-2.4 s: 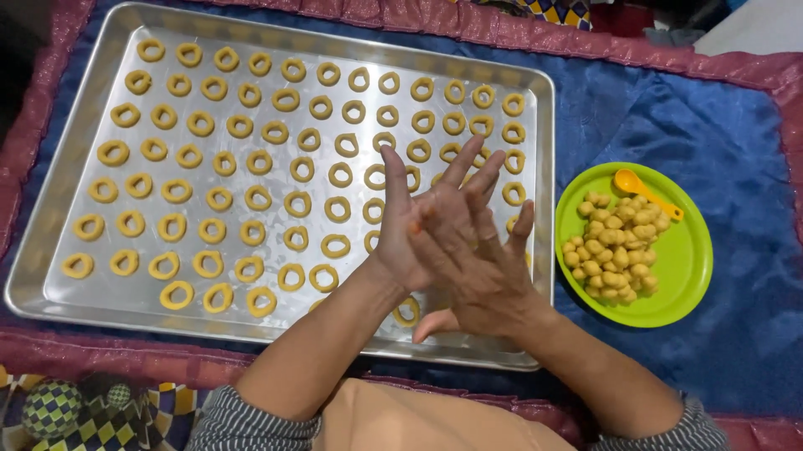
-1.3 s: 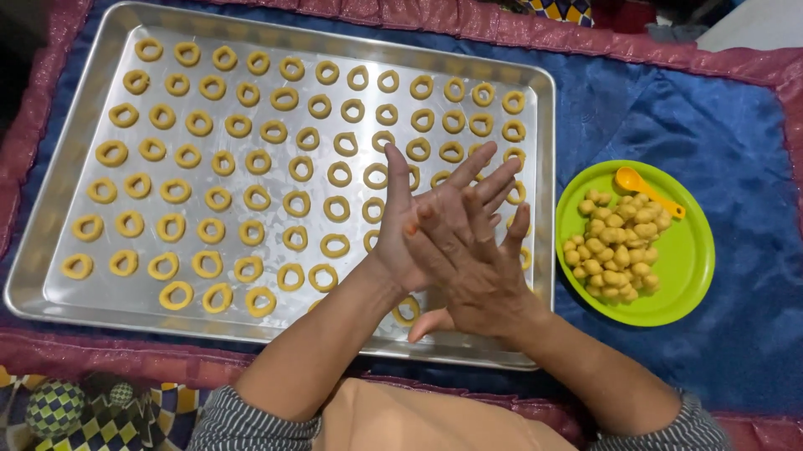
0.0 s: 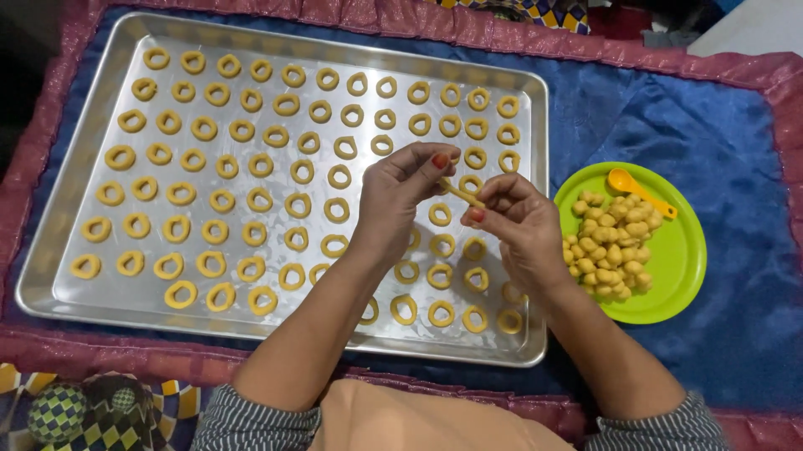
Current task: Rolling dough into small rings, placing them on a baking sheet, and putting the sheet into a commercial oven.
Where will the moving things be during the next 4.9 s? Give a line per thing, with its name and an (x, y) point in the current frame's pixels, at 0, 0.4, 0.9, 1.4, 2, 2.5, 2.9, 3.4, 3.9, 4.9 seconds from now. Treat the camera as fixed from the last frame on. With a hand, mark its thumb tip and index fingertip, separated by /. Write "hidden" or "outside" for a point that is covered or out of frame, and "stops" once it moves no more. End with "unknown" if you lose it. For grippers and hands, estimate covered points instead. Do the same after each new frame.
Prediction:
yellow dough piece: (460, 193) (456, 208) (401, 223) (263, 236) (132, 291) stops
left hand: (446, 153)/(454, 152) (452, 192)/(448, 186) (398, 213)/(399, 205) (266, 228)/(264, 216) (122, 300)/(97, 276) (117, 301)/(122, 298) (116, 302)/(121, 294) (318, 257)/(308, 261) (443, 265)/(432, 255) (303, 158)/(359, 112)
right hand: (471, 211)/(485, 193) (469, 204)/(472, 187) (405, 212)/(403, 196) (266, 229)/(265, 214) (146, 280)/(147, 276) (145, 279)/(146, 275) (171, 248)/(176, 245) (352, 261)/(355, 259) (609, 251)/(588, 229) (369, 360)/(386, 239)

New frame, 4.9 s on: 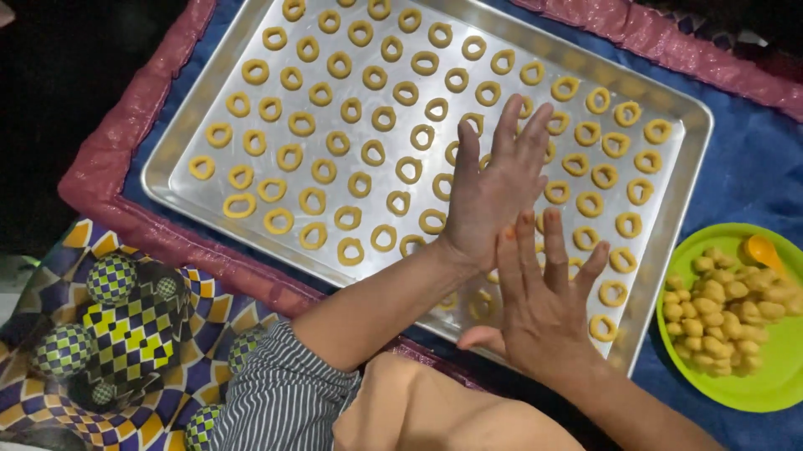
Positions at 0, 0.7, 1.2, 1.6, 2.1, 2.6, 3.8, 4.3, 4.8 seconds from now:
yellow dough piece: hidden (530, 219) (547, 208) (529, 205) (508, 201) (540, 212) hidden hidden hidden
left hand: (463, 125)/(526, 92) (482, 142)/(583, 125) (487, 125)/(613, 136) (473, 122)/(575, 124) (478, 124)/(571, 127) (493, 127)/(599, 138) (490, 125)/(587, 130) (486, 125)/(595, 132) (479, 121)/(581, 130)
right hand: (454, 346)/(505, 233) (480, 306)/(537, 187) (534, 286)/(596, 155) (466, 343)/(485, 224) (483, 314)/(506, 197) (503, 284)/(559, 170) (478, 309)/(509, 191) (472, 331)/(492, 211) (461, 350)/(475, 229)

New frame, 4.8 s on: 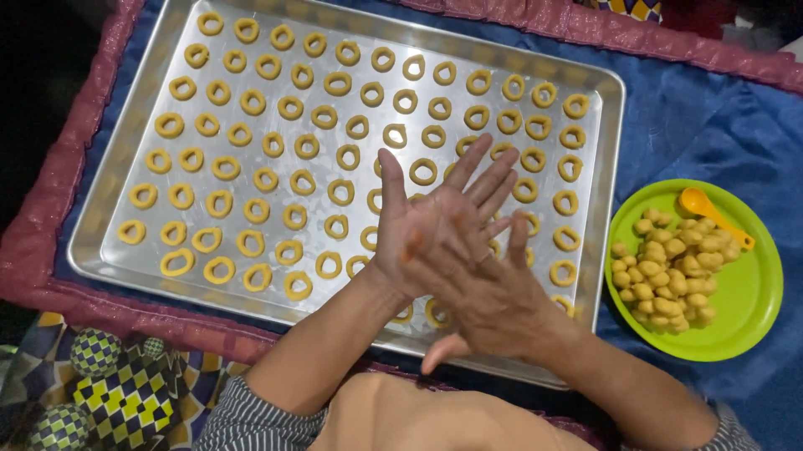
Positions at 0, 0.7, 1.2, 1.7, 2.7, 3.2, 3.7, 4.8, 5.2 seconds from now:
yellow dough piece: hidden (463, 232) (464, 235) (466, 238) (463, 233) (464, 234) (516, 208) (497, 194) (500, 197)
left hand: (384, 150)/(490, 137) (398, 150)/(517, 148) (380, 147)/(477, 132) (394, 152)/(510, 146) (401, 147)/(516, 147) (409, 151)/(516, 153) (510, 205)/(522, 207) (486, 183)/(487, 162) (487, 196)/(490, 183)
right hand: (415, 378)/(401, 258) (446, 314)/(458, 183) (409, 365)/(398, 251) (466, 289)/(498, 151) (443, 304)/(464, 176) (451, 304)/(468, 169) (517, 206)/(517, 191) (518, 185)/(512, 170) (510, 186)/(512, 175)

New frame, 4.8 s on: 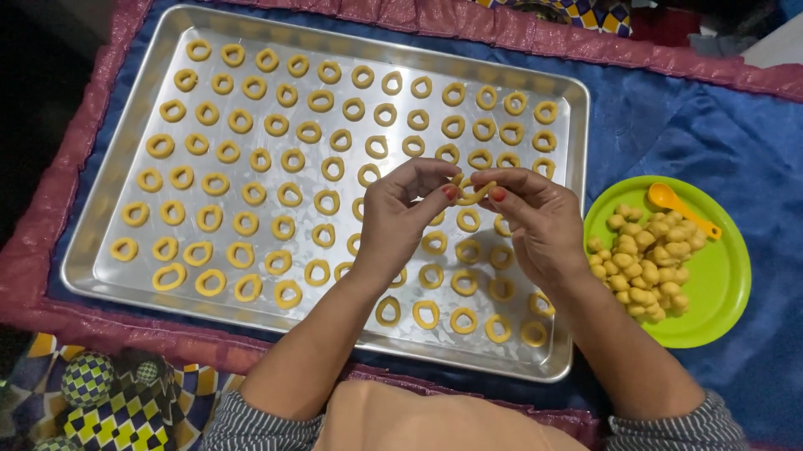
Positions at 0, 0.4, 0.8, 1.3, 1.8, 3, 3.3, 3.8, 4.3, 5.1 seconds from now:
yellow dough piece: (472, 195) (474, 198) (471, 209) (457, 198) (291, 208) (128, 274) (145, 274) (141, 269) stops
left hand: (460, 186)/(460, 167) (463, 198)/(464, 186) (465, 204)/(474, 192) (457, 207)/(456, 175) (291, 236)/(262, 207) (295, 224)/(270, 197) (297, 216)/(283, 189) (280, 215)/(262, 187) (268, 207)/(263, 182) (321, 222)/(309, 195)
right hand: (491, 188)/(486, 174) (484, 188)/(486, 179) (467, 199)/(473, 187) (464, 192)/(469, 181) (300, 204)/(299, 197) (139, 270)/(137, 267) (156, 267)/(148, 262) (146, 244)/(117, 244) (135, 249)/(98, 235) (396, 218)/(392, 199)

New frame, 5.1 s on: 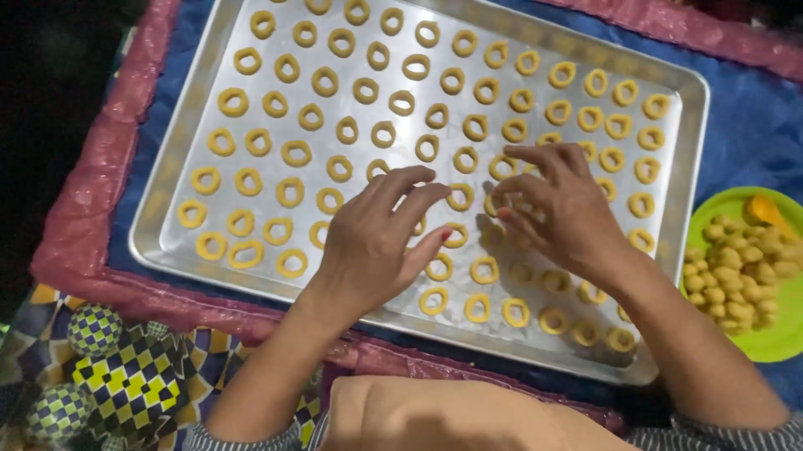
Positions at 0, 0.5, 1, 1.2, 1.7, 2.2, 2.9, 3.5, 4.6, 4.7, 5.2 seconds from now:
metal baking sheet: (424, 173) (424, 173) (424, 173) (424, 173) (424, 173) (424, 173) (424, 173) (438, 158) (430, 154) stops
left hand: (450, 222)/(445, 192) (520, 248)/(510, 219) (503, 212)/(478, 221) (506, 217)/(474, 235) (502, 226)/(492, 230) (516, 252)/(502, 254) (411, 230)/(406, 219) (187, 201)/(154, 198) (171, 200)/(153, 203) (160, 198)/(149, 201) (160, 203)/(155, 203)
right hand: (498, 214)/(496, 193) (633, 239)/(639, 234) (614, 244)/(617, 245) (612, 243)/(621, 247) (660, 311)/(675, 297) (659, 318)/(669, 305) (652, 325)/(646, 319) (632, 312)/(639, 316) (643, 328)/(655, 330) stops

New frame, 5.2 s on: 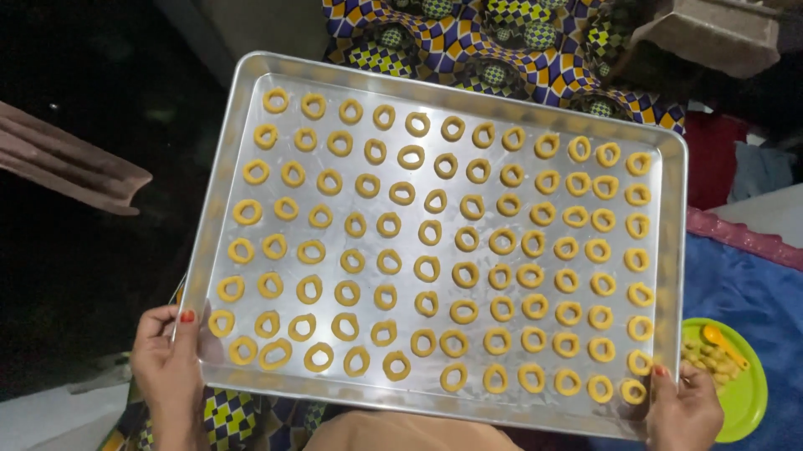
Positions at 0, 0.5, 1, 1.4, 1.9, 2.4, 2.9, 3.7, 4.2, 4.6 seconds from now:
right hand: (662, 369)/(673, 370) (659, 365)/(666, 364) (667, 368)/(675, 368) (663, 365)/(670, 365) (663, 365)/(674, 362) (662, 369)/(671, 367) (669, 354)/(677, 355) (669, 363)/(670, 365) (666, 365)/(667, 369) (668, 359)/(668, 352)

